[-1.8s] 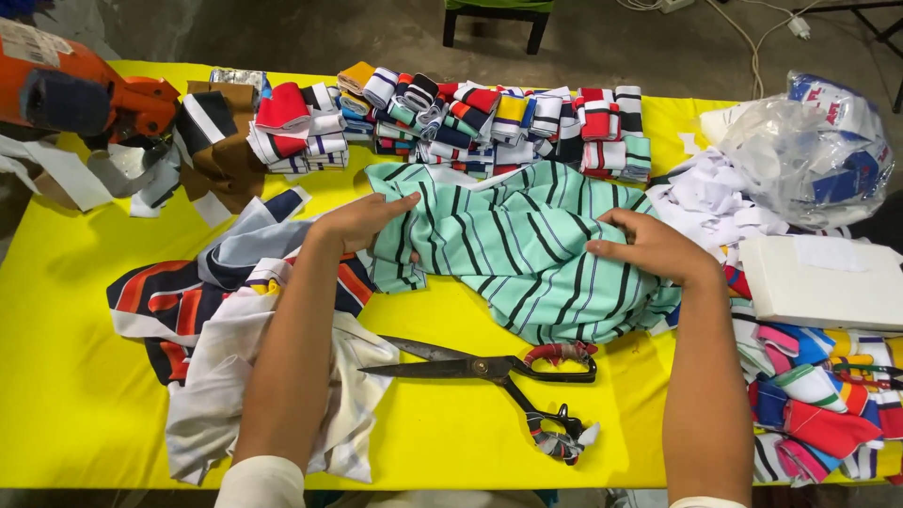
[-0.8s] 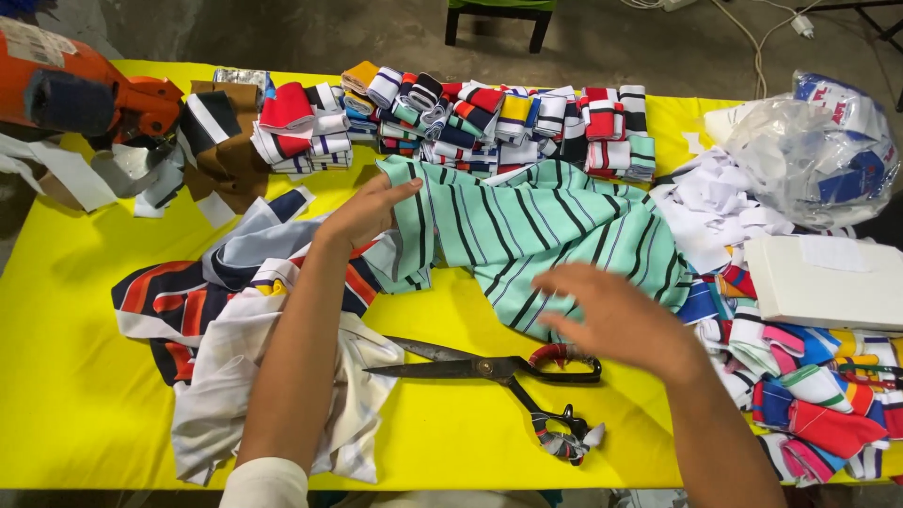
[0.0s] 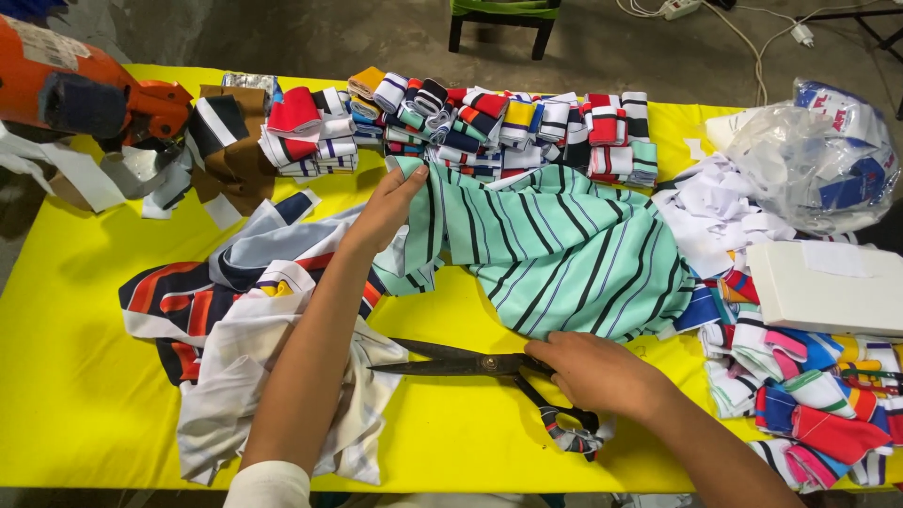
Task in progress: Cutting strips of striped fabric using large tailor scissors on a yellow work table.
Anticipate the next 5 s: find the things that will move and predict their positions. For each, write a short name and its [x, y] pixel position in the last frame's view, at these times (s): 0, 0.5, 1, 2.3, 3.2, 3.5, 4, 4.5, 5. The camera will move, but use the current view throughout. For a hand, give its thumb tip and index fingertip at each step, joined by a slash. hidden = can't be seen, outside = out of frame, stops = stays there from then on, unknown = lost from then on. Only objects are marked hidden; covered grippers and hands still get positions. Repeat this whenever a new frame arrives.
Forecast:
large black tailor scissors: [498, 364] [505, 367] [524, 355] [478, 282] [475, 262] stops
left hand: [426, 168]/[408, 168] [410, 174]/[421, 179] [427, 150]/[428, 154] [424, 140]/[420, 124] [425, 144]/[427, 123] [430, 145]/[425, 116] [427, 145]/[425, 117] [425, 150]/[416, 110] [422, 149]/[416, 111]
right hand: [559, 374]/[531, 360] [573, 384]/[521, 358] [602, 438]/[535, 355] [473, 354]/[467, 317] [466, 332]/[469, 288] [462, 329]/[465, 293] [466, 327]/[470, 299] stops

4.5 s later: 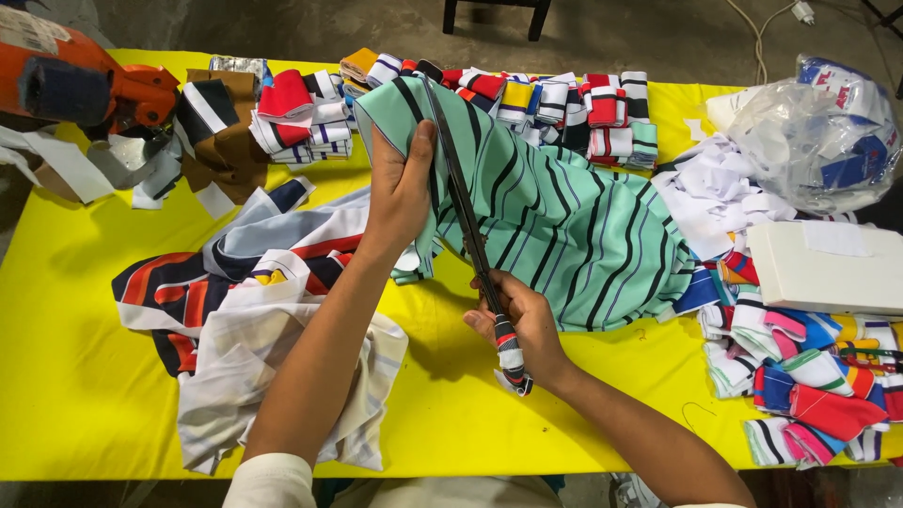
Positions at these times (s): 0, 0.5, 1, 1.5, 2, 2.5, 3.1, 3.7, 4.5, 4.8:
mint green striped fabric: [539, 222] [539, 222] [539, 221] [536, 221] [539, 221] [536, 228] [529, 230] [531, 238] [540, 239] [534, 248]
large black tailor scissors: [474, 250] [474, 249] [474, 248] [474, 248] [477, 249] [502, 362] stops
left hand: [420, 133]/[410, 91] [417, 131]/[410, 92] [417, 131]/[411, 95] [416, 130]/[408, 90] [424, 130]/[417, 92] [397, 126]/[396, 118] [396, 183]/[372, 172] [402, 197]/[409, 205] [449, 184]/[448, 185] [440, 219]/[433, 231]
right hand: [467, 311]/[470, 287] [466, 311]/[471, 289] [466, 309]/[471, 289] [466, 309]/[471, 289] [468, 311]/[473, 293] [535, 426]/[531, 352] [556, 229]/[569, 208] [575, 221]/[579, 215] [562, 223]/[564, 214] [553, 229]/[575, 232]

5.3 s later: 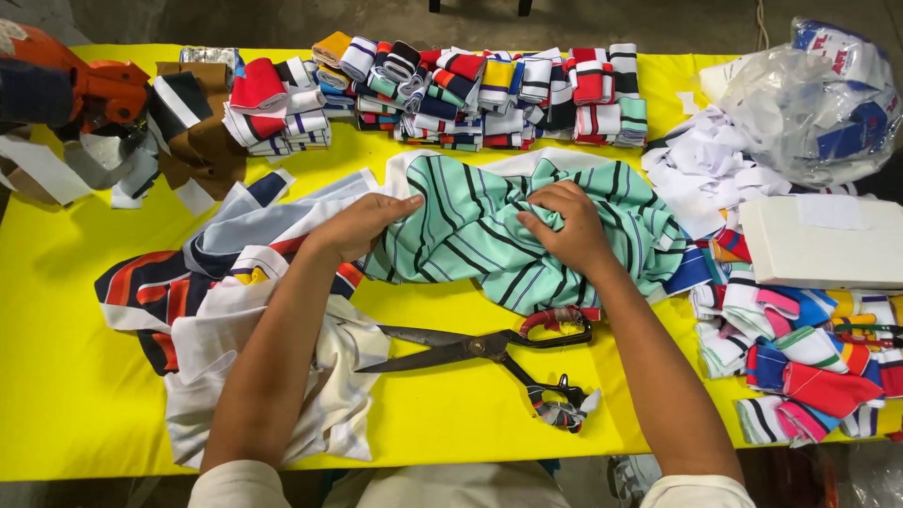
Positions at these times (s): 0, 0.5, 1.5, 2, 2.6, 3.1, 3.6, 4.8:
mint green striped fabric: [522, 233] [513, 236] [512, 211] [533, 229] [535, 228] stops
large black tailor scissors: [487, 346] [487, 346] [487, 346] [487, 346] [487, 346] [487, 346] [487, 346] [504, 334]
left hand: [410, 197]/[412, 220] [333, 140]/[369, 199] [327, 129]/[355, 137] [443, 238]/[417, 237] [430, 207]/[427, 197] [432, 228]/[432, 227] [448, 219]/[435, 233] [377, 178]/[385, 182]
right hand: [523, 213]/[527, 209] [586, 183]/[557, 204] [614, 183]/[615, 171] [562, 220]/[566, 200] [540, 196]/[555, 192] [542, 194]/[556, 190] [545, 200]/[561, 179] [567, 342]/[556, 343]

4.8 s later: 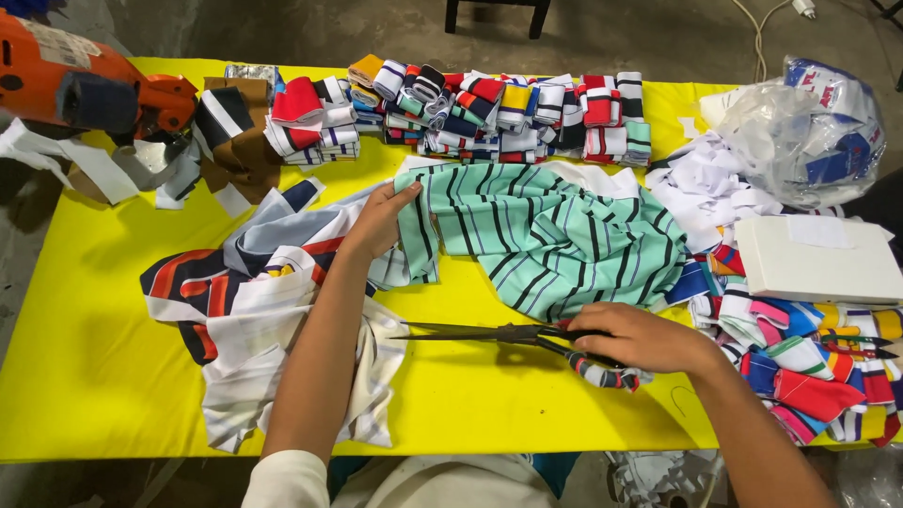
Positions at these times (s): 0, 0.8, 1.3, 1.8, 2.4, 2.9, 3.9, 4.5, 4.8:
large black tailor scissors: [516, 334] [525, 270] [492, 311] [485, 278] [460, 244] [459, 252] [474, 251] stops
left hand: [399, 187]/[406, 191] [430, 142]/[433, 150] [433, 133]/[445, 129] [422, 133]/[443, 126] [405, 131]/[404, 124] [395, 127]/[406, 137] [435, 132]/[429, 107] [435, 138]/[428, 103] [435, 143]/[425, 102]
right hand: [576, 342]/[565, 343] [521, 356]/[505, 328] [504, 378]/[487, 369] [489, 320]/[480, 324] [459, 292]/[460, 292] [461, 310]/[459, 305] [494, 287]/[469, 284] [461, 313]/[465, 310] [465, 315]/[468, 309]

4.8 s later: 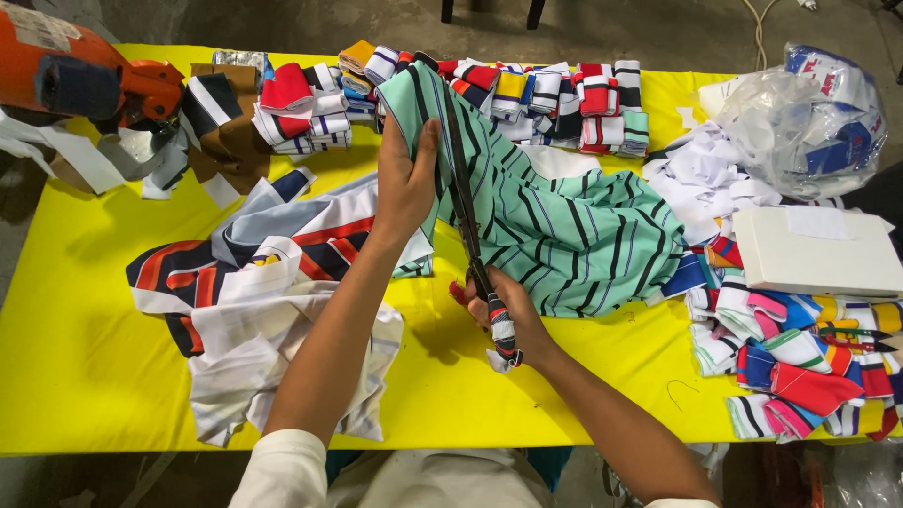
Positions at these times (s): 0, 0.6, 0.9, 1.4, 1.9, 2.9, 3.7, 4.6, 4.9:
mint green striped fabric: [536, 219] [537, 219] [536, 219] [534, 220] [538, 218] [538, 219] [516, 221] [537, 223] [525, 243]
large black tailor scissors: [471, 240] [473, 239] [472, 239] [473, 241] [479, 240] [479, 241] [488, 339] stops
left hand: [426, 130]/[416, 87] [427, 134]/[415, 89] [424, 135]/[413, 90] [422, 132]/[416, 90] [438, 141]/[431, 96] [439, 136]/[439, 98] [377, 112]/[387, 118] [402, 151]/[401, 154] [420, 212]/[399, 225]
right hand: [459, 308]/[461, 302] [462, 296]/[468, 295] [463, 296]/[471, 301] [462, 294]/[469, 297] [467, 294]/[473, 299] [469, 294]/[473, 304] [542, 389]/[541, 332] [647, 209]/[631, 187] [592, 221]/[586, 220]

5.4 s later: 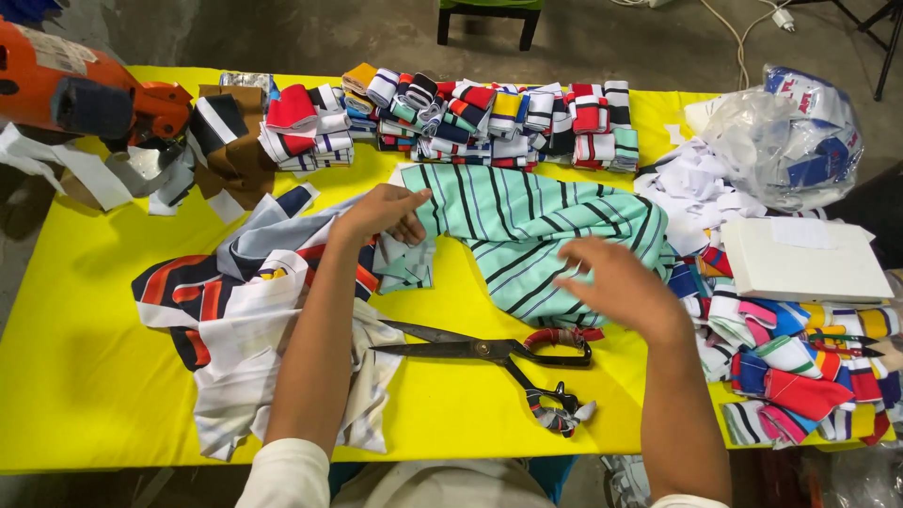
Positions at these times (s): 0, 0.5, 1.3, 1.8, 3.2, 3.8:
large black tailor scissors: [491, 350] [492, 347] [491, 346] [518, 349] [480, 285] [456, 249]
left hand: [429, 193]/[424, 209] [422, 164]/[429, 169] [435, 180]/[432, 204] [416, 161]/[417, 151] [426, 135]/[436, 142] [390, 120]/[399, 155]
right hand: [566, 281]/[559, 263] [555, 381]/[531, 341] [556, 390]/[517, 330] [571, 394]/[543, 354] [477, 355]/[468, 306] [452, 300]/[449, 275]

